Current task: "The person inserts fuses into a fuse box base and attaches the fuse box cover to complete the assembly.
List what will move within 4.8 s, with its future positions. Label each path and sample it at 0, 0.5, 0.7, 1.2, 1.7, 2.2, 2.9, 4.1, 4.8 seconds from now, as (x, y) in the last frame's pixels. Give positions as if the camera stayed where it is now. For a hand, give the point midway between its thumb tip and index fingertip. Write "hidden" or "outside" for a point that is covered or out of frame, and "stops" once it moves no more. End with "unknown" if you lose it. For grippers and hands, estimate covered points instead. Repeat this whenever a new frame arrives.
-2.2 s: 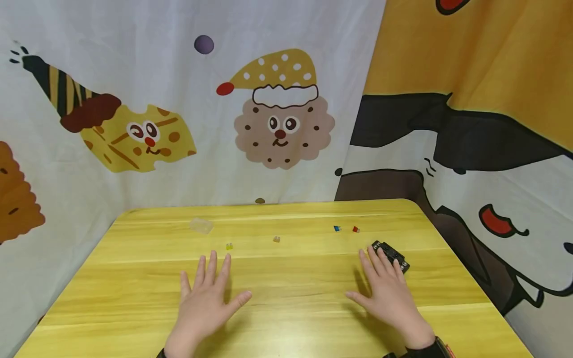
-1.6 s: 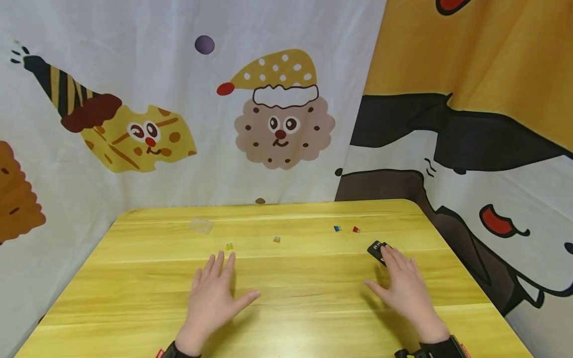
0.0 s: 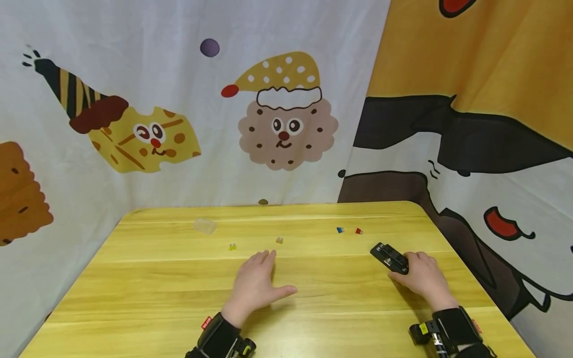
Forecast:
black fuse box base: (390, 259) (390, 258) (390, 258) (375, 258) (354, 259) (330, 266) (311, 273) (298, 277) (299, 278)
left hand: (287, 272) (295, 273) (299, 274) (305, 273) (308, 271) (306, 268) (299, 275) (285, 285) (284, 285)
right hand: (403, 267) (403, 267) (402, 267) (386, 266) (365, 264) (340, 271) (319, 279) (307, 282) (308, 283)

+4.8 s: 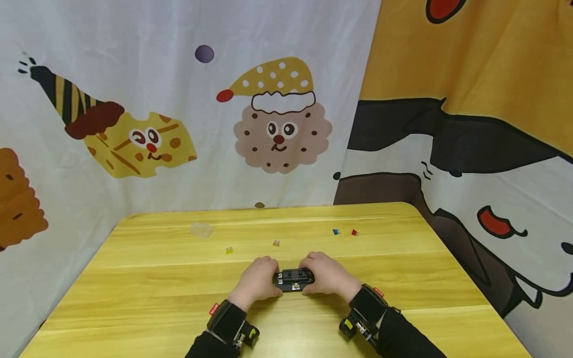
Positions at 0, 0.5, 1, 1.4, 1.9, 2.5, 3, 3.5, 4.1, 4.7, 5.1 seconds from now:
right hand: (304, 285) (304, 283) (318, 266) (331, 255) (335, 244) (337, 236) (352, 230) (356, 229) stops

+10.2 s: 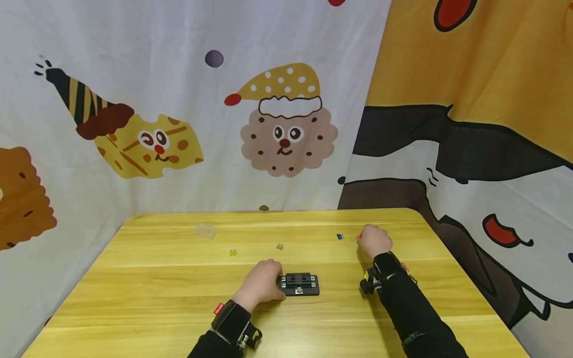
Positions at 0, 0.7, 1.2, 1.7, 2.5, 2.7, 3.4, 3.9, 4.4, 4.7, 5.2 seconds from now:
red blade fuse: (359, 237) (357, 238) (352, 238) (340, 241) (316, 257) (311, 261) (305, 270) stops
right hand: (362, 243) (362, 242) (357, 240) (344, 244) (319, 260) (315, 264) (309, 273) stops

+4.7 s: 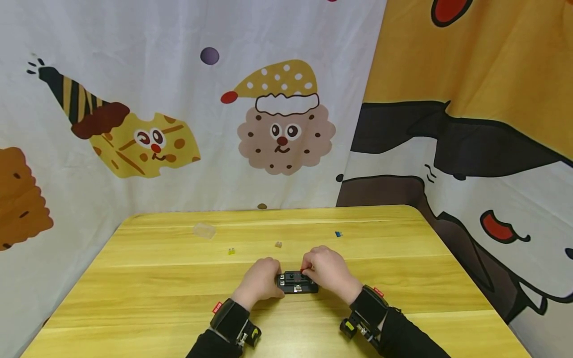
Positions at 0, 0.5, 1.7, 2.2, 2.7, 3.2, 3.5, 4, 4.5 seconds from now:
right hand: (306, 273) (307, 274) (306, 273) (307, 274) (306, 275) (306, 273) (308, 269) (319, 255) (328, 242)

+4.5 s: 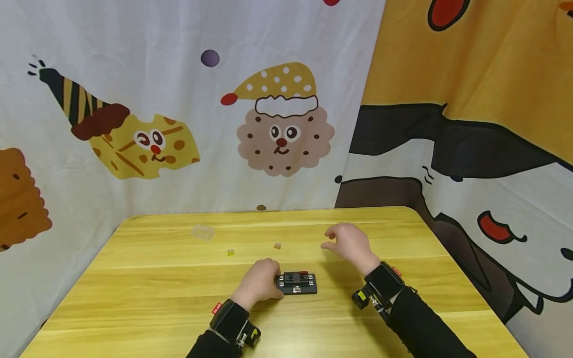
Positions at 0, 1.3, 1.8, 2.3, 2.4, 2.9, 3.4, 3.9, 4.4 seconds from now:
right hand: (327, 243) (338, 231) (340, 236) stops

